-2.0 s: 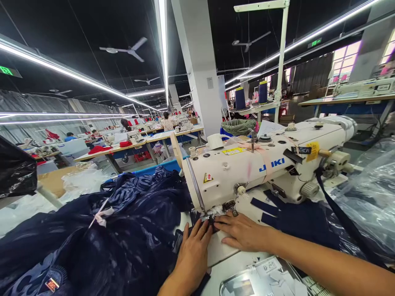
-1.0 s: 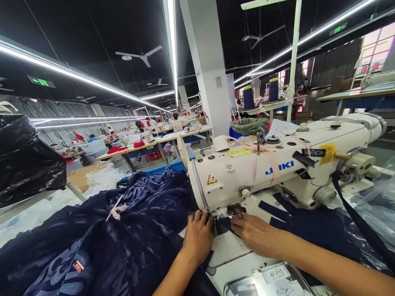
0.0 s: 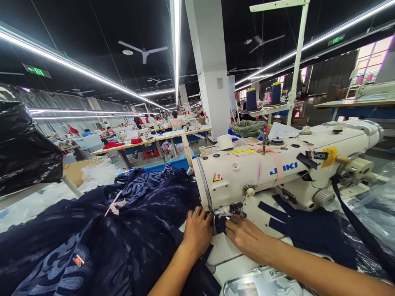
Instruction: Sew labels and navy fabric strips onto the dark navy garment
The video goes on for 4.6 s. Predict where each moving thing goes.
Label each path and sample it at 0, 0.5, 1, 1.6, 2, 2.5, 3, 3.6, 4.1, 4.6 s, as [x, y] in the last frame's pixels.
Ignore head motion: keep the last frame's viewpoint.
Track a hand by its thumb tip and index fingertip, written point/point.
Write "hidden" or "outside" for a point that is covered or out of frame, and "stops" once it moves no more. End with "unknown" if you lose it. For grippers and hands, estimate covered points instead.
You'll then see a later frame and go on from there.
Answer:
dark navy garment: [130, 234] [132, 236] [134, 229] [123, 252] [141, 238] [138, 234] [118, 244] [116, 246] [118, 244] [121, 241]
white printed label: hidden hidden hidden hidden hidden [278, 288] [265, 295] [213, 263] [216, 249] [215, 245]
left hand: [208, 224]/[212, 219] [210, 220]/[211, 222] [198, 227]/[204, 222] [186, 257]/[195, 257] [209, 255]/[214, 265] [223, 241]/[215, 254] [218, 241]/[214, 247] [222, 246]/[215, 255] [221, 244]/[215, 258] [218, 241]/[216, 247]
right hand: [235, 236]/[232, 239] [233, 232]/[228, 234] [238, 222]/[237, 224] [246, 229]/[241, 224] [276, 246]/[280, 254] outside [256, 275]/[255, 280] [222, 253]/[222, 258] [219, 234]/[223, 239] [217, 241]/[223, 242]

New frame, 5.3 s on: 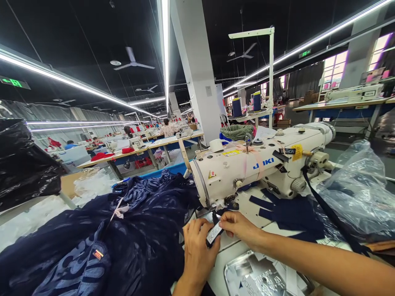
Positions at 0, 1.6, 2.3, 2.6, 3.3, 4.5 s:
dark navy garment: [130, 238] [139, 226] [130, 241] [131, 245] [132, 239] [131, 241]
short navy fabric strip: [229, 212] [229, 212] [227, 227] [224, 230] [221, 233] [220, 233]
left hand: [215, 236]/[215, 227] [220, 229]/[220, 237] [213, 240]/[211, 247] [213, 239]/[212, 248] [216, 236]/[218, 241] [217, 245]/[223, 249]
right hand: [218, 225]/[224, 228] [240, 187]/[234, 187] [231, 221]/[231, 223] [224, 231]/[222, 227] [224, 227]/[225, 234] [231, 233]/[222, 234]

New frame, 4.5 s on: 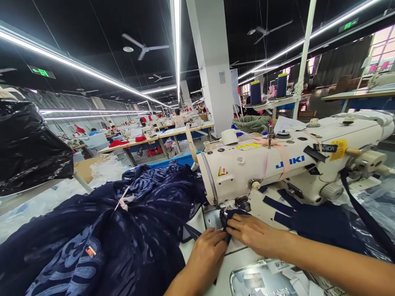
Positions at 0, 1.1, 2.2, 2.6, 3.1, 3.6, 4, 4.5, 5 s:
dark navy garment: [133, 232] [139, 230] [137, 230] [139, 227] [137, 225] [137, 225] [137, 228] stops
short navy fabric strip: [226, 232] [222, 214] [223, 217] [224, 215] [223, 215] [223, 216] [222, 214] [228, 215] [226, 218]
left hand: [223, 247]/[229, 252] [223, 229]/[233, 228] [216, 226]/[222, 224] [222, 225]/[225, 229] [214, 235]/[227, 226] [209, 230]/[223, 220] [211, 224]/[212, 219] [212, 218]/[217, 211] [213, 218]/[217, 214]
right hand: [239, 234]/[228, 234] [239, 220]/[225, 215] [235, 227]/[224, 226] [235, 226]/[227, 228] [236, 226]/[226, 226] [233, 229]/[224, 221] [232, 223]/[227, 211] [245, 223]/[237, 225] [242, 228]/[238, 232]

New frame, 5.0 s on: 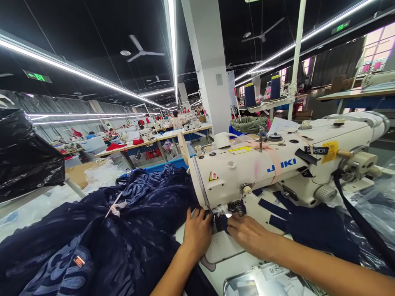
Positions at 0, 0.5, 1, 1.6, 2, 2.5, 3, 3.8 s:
dark navy garment: [130, 237] [132, 241] [129, 234] [119, 256] [138, 236] [139, 241] [113, 266] [131, 230]
white printed label: hidden hidden hidden hidden hidden hidden outside [255, 245]
left hand: [208, 223]/[212, 219] [210, 218]/[211, 218] [198, 234]/[201, 236] [182, 261]/[191, 258] [178, 264]/[188, 274] [191, 273]/[208, 274] outside/[208, 283] [222, 237]/[215, 246]
right hand: [237, 233]/[233, 237] [232, 232]/[229, 235] [239, 219]/[238, 224] [246, 228]/[241, 225] [273, 239]/[277, 248] outside outside [254, 235]/[256, 240]

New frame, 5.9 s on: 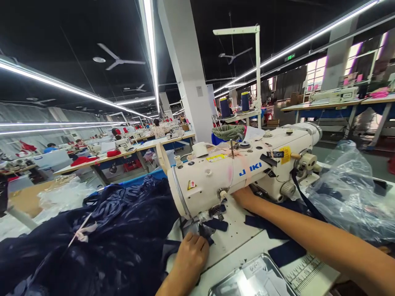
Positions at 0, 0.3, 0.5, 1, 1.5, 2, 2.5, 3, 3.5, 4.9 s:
dark navy garment: [108, 250] [100, 263] [101, 265] [99, 272] [95, 272] [95, 272] [96, 275] [100, 273] [103, 271] [100, 270]
short navy fabric strip: [217, 224] [215, 227] [220, 230] [215, 237] [209, 250] [209, 251] [206, 251] [205, 238] [204, 234] [201, 233]
left hand: [205, 242]/[207, 250] [206, 250]/[206, 259] [204, 252]/[203, 262] [201, 257]/[202, 265] [201, 259]/[205, 261] [203, 259]/[204, 265] [201, 257]/[201, 266] [205, 255]/[210, 261] [203, 250]/[211, 254] [192, 246]/[199, 237]
right hand: [232, 193]/[226, 193] [229, 226]/[225, 230] [230, 243]/[228, 239] [221, 242]/[220, 246] [214, 244]/[213, 253] [213, 245]/[211, 253] [219, 258]/[212, 261] [217, 237]/[208, 241] [218, 233]/[206, 235] [214, 245]/[206, 243]

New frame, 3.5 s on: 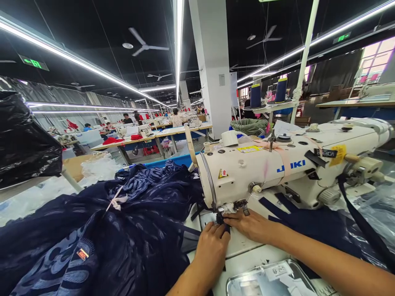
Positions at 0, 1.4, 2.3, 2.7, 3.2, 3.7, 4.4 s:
left hand: [220, 236]/[227, 242] [209, 231]/[216, 224] [214, 236]/[225, 231] [206, 243]/[222, 230] [207, 237]/[220, 223] [209, 229]/[208, 219] [209, 224]/[214, 217]
right hand: [236, 224]/[223, 223] [232, 234]/[223, 230] [233, 230]/[227, 232] [232, 231]/[226, 232] [230, 234]/[221, 224] [228, 231]/[224, 213] [243, 228]/[239, 232]

